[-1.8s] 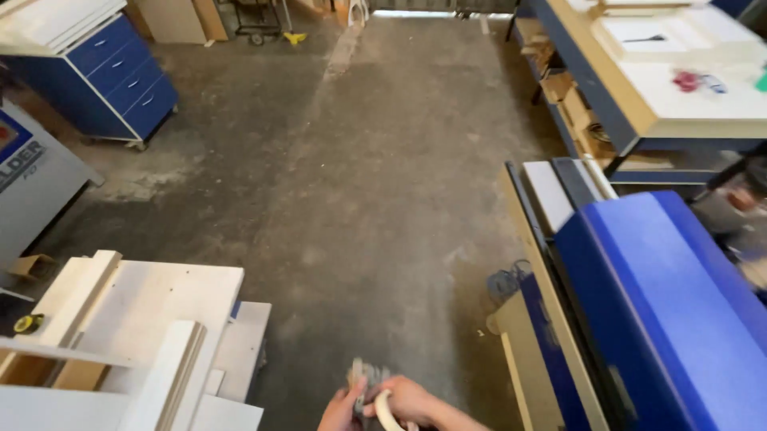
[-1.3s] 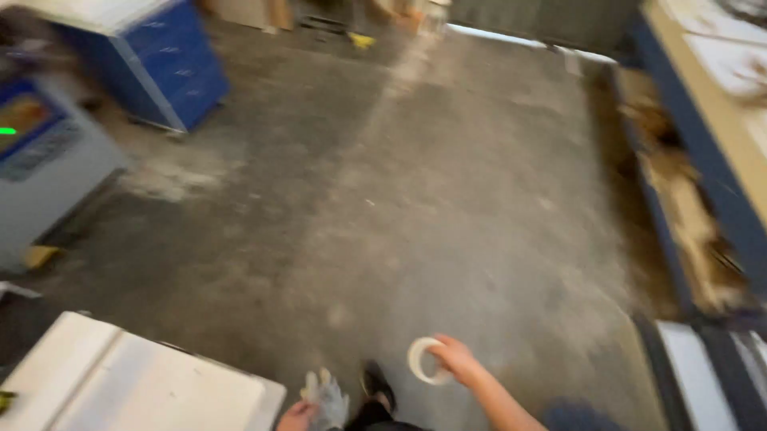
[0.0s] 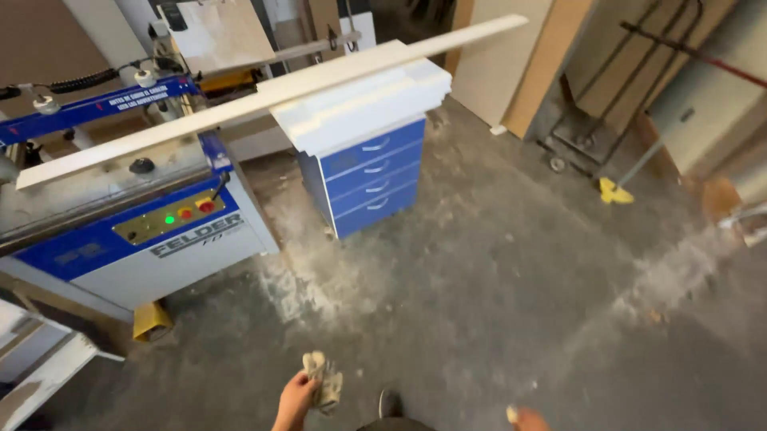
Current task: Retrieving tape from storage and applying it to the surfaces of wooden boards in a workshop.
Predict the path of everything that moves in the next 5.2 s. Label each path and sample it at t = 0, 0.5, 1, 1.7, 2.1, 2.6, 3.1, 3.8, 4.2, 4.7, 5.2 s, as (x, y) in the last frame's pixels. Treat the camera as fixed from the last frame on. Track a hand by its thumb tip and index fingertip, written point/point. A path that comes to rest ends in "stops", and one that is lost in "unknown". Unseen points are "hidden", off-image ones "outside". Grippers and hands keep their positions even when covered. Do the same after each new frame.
grey work gloves: (322, 383) (325, 103) (331, 2) (333, 42) stops
roll of masking tape: (513, 415) (495, 271) (483, 177) (382, 41) (372, 29) (373, 22) (369, 18) (365, 13) (366, 8) stops
left hand: (318, 382)/(318, 386) (308, 118)/(307, 119) (315, 14)/(319, 13) (350, 51)/(350, 53) (374, 32)/(368, 23) (378, 22)/(371, 14) (372, 18)/(369, 12) (371, 12)/(366, 5) stops

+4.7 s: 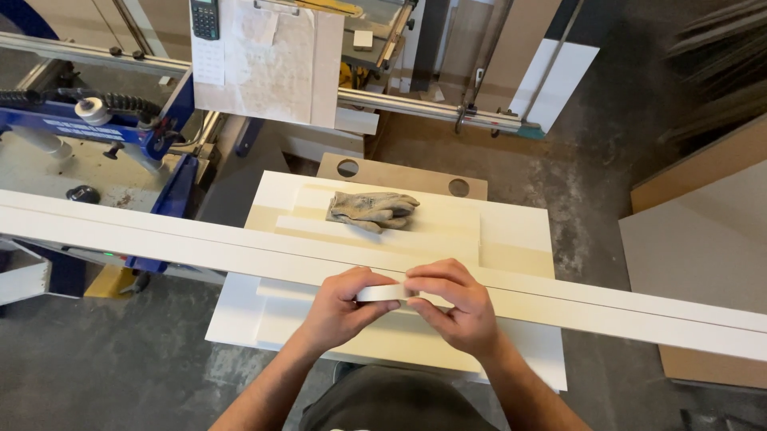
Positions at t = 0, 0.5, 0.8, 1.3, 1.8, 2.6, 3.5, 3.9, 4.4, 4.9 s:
roll of masking tape: (386, 292) (384, 300) (386, 303) (386, 304) (383, 305) (385, 306) (360, 322) (351, 327) (354, 332) (357, 336)
short piece of masking tape: hidden hidden hidden hidden hidden hidden hidden (438, 292) (426, 272) (421, 273)
left hand: (398, 303)/(399, 286) (398, 313)/(399, 294) (398, 319)/(400, 300) (401, 318)/(402, 300) (396, 316)/(396, 300) (374, 276)/(378, 283) (386, 293)/(389, 292) (376, 345)/(382, 337) (402, 329)/(400, 288) (362, 311)/(369, 251)
right hand: (408, 300)/(404, 285) (409, 306)/(403, 308) (411, 309)/(402, 309) (410, 306)/(399, 304) (408, 303)/(397, 297) (404, 273)/(411, 277) (394, 292)/(394, 289) (422, 281)/(422, 280) (425, 274)/(426, 268) (422, 276)/(419, 268)

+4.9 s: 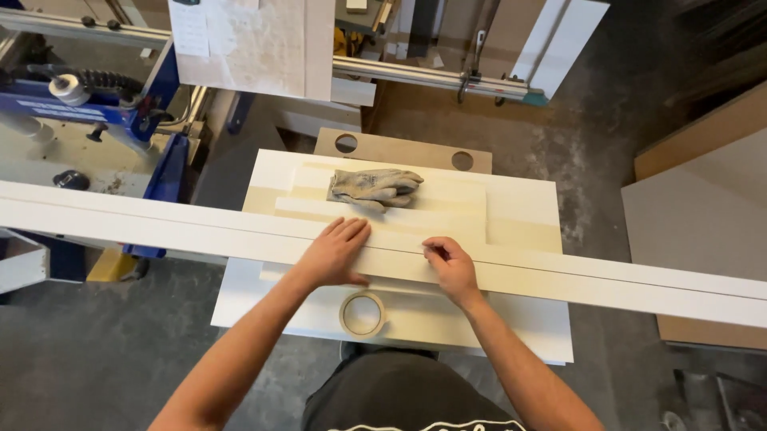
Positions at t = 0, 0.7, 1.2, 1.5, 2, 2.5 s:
short piece of masking tape: (425, 249) (390, 238) (387, 235) (386, 236) (383, 240) (390, 246)
left hand: (367, 289)/(371, 228) (370, 281)/(372, 232) (369, 282)/(372, 233) (372, 280)/(376, 242) stops
right hand: (427, 252)/(424, 244) (390, 252)/(389, 242) (388, 251)/(391, 241) (389, 251)/(392, 242) (384, 253)/(390, 241) (406, 242)/(418, 232)

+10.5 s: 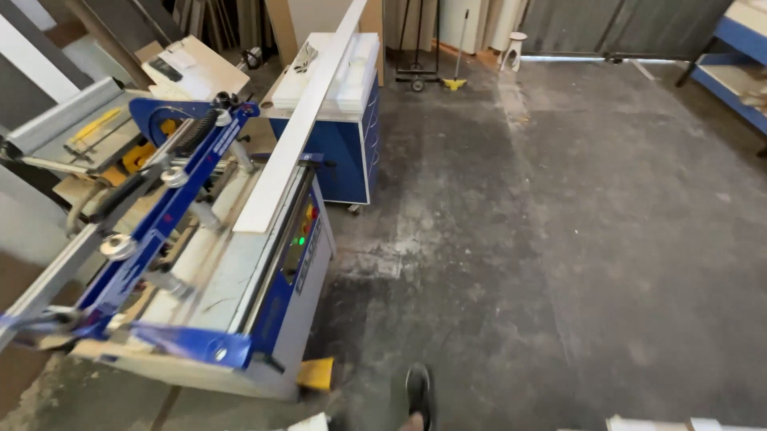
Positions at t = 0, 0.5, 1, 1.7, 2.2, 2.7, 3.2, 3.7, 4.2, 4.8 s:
pair of long white boards: (309, 105) (309, 105) (309, 105) (309, 105) (309, 105) (309, 105) (309, 105) (326, 84) stops
short piece of masking tape: hidden hidden hidden hidden hidden hidden hidden (339, 14) (336, 20) (331, 37)

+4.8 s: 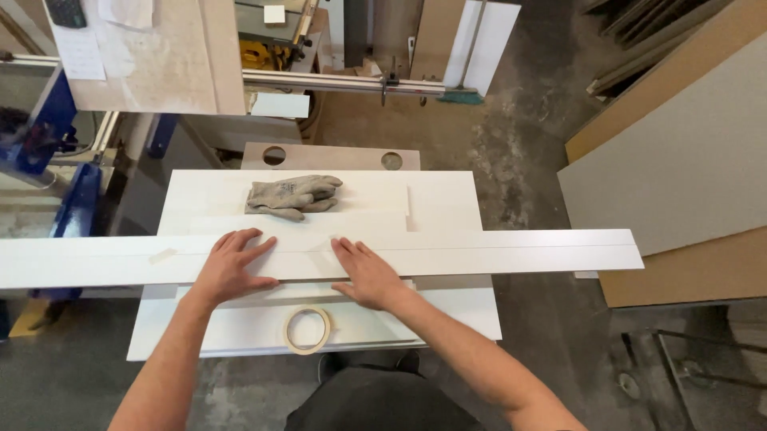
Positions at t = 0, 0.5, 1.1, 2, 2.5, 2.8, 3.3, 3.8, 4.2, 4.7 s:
pair of long white boards: (204, 259) (196, 257) (196, 257) (196, 257) (196, 257) (196, 257) (196, 257) (190, 256) (187, 257) (178, 249)
short piece of masking tape: (330, 238) (382, 241) (383, 247) (380, 244) (377, 248) hidden hidden hidden hidden hidden
left hand: (277, 282)/(276, 240) (362, 282)/(362, 233) (367, 279)/(366, 231) (367, 278)/(365, 233) (366, 279)/(374, 233) (368, 277)/(377, 236) (320, 308)/(312, 297) (289, 287)/(288, 252) (287, 280)/(291, 247) (271, 275)/(273, 241)
right hand: (335, 287)/(337, 242) (386, 274)/(381, 246) (382, 246)/(387, 239) (375, 232)/(384, 228) (386, 284)/(379, 260) (380, 284)/(378, 260) (346, 339)/(343, 323) (369, 277)/(357, 236) (366, 280)/(358, 245) (347, 279)/(342, 243)

